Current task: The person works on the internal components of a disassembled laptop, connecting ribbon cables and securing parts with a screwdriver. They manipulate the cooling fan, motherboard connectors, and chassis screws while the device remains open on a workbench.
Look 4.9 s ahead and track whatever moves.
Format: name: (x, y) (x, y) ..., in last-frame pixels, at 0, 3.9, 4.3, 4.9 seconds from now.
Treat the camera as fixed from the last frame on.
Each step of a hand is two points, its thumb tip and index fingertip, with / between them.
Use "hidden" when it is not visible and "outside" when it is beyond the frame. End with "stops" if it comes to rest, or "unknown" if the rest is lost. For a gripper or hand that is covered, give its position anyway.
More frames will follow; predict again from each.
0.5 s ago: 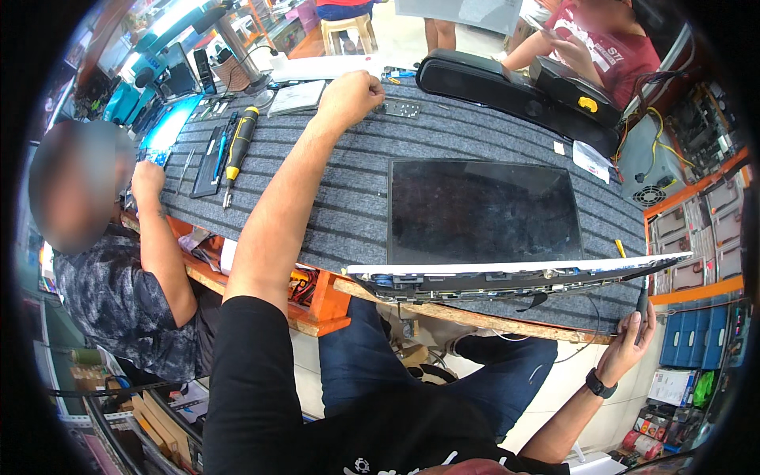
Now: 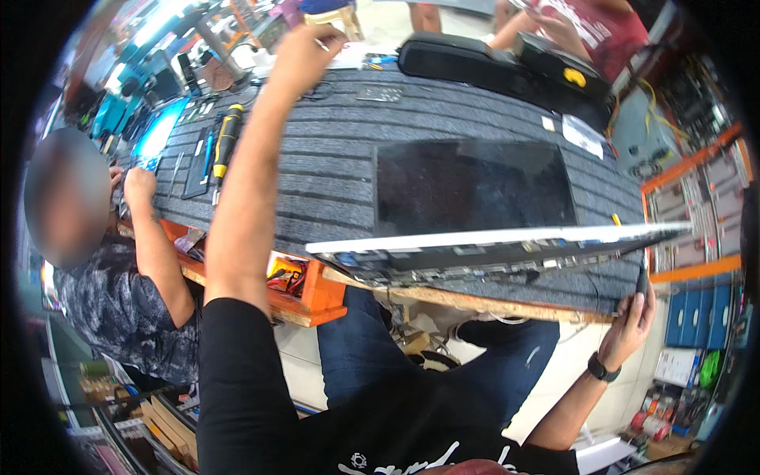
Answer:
dark-handled precision screwdriver: (642, 283) (566, 304) (567, 311) (628, 271)
open disassembled laptop: (493, 249) hidden (455, 215) (540, 198)
right hand: (639, 296)/(646, 279) (602, 299)/(604, 294) (565, 324)/(581, 308) (606, 262)/(607, 264)

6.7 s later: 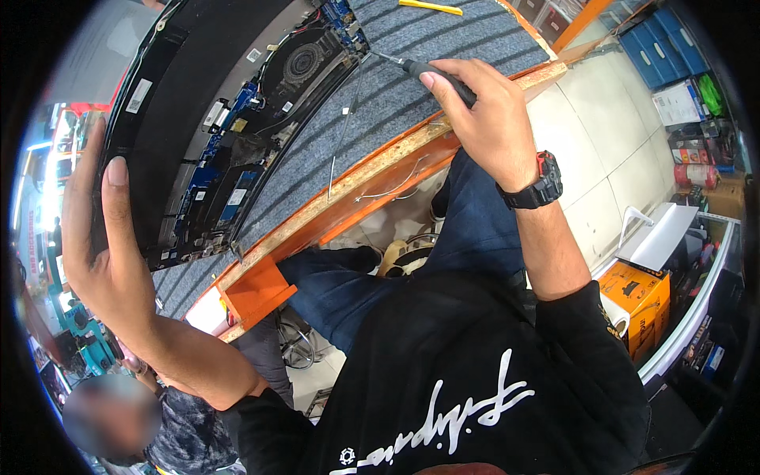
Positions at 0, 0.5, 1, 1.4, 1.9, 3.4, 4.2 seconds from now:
dark-handled precision screwdriver: (427, 74) (427, 72) (424, 75) (424, 73) (420, 69) (418, 69) (414, 66)
right hand: (426, 80)/(435, 68) (426, 77)/(434, 66) (420, 84)/(429, 59) (421, 80)/(426, 56) (420, 83)/(423, 54) (419, 76)/(419, 57) (424, 76)/(414, 54)

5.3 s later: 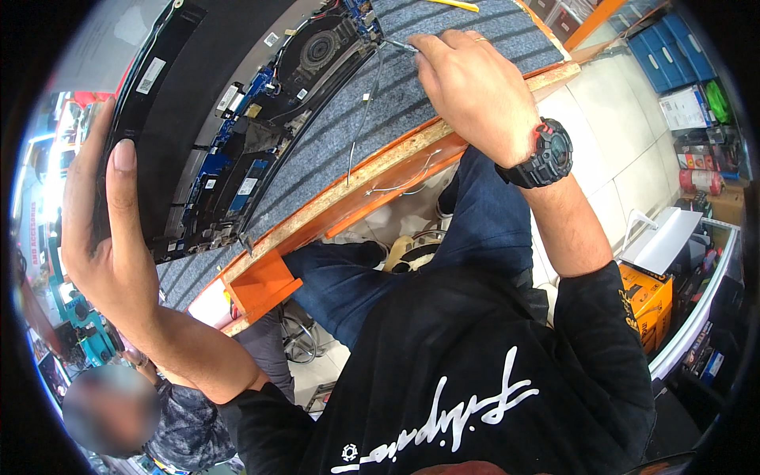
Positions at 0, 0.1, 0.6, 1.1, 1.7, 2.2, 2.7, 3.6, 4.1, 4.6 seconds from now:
dark-handled precision screwdriver: (418, 50) (414, 51) (418, 50) (463, 97) (341, 240) (368, 230) (510, 182) (351, 243) (313, 239) (291, 268)
left hand: (121, 152)/(107, 115) (119, 154)/(105, 116) (121, 152)/(106, 115) (124, 263)/(88, 223) (282, 277)/(276, 262) (164, 255)/(169, 245) (167, 127)/(167, 127) (147, 192)/(154, 173) (236, 244)/(224, 224) (241, 242)/(228, 224)
right hand: (435, 65)/(423, 47) (434, 65)/(423, 48) (427, 55)/(416, 35) (456, 112)/(434, 80) (351, 250)/(308, 235) (370, 240)/(352, 211) (513, 169)/(496, 164) (367, 264)/(348, 224) (316, 257)/(311, 229) (299, 283)/(295, 258)

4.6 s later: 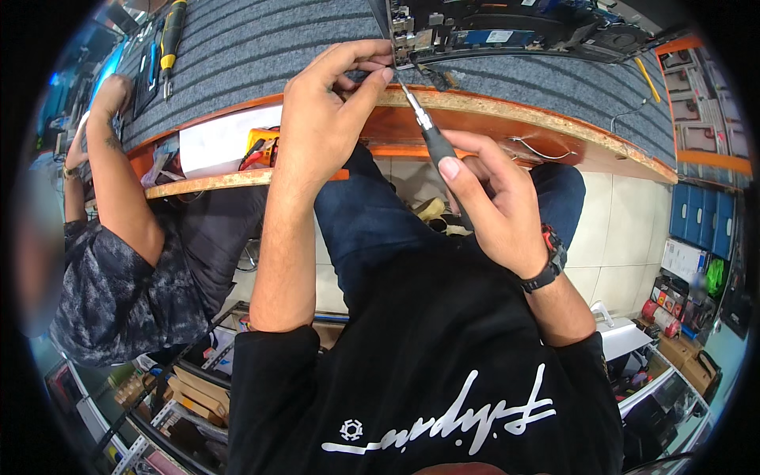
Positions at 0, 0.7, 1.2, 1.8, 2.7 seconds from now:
dark-handled precision screwdriver: (437, 145) (503, 157) (465, 150) stops
left hand: (385, 75)/(385, 47) (408, 88)/(399, 66) (415, 97)/(407, 78) (414, 98)/(404, 78) (410, 92)/(398, 82)
right hand: (443, 167)/(441, 139) (499, 193)/(498, 153) (469, 170)/(465, 149) (477, 163)/(460, 148) (473, 166)/(444, 145)

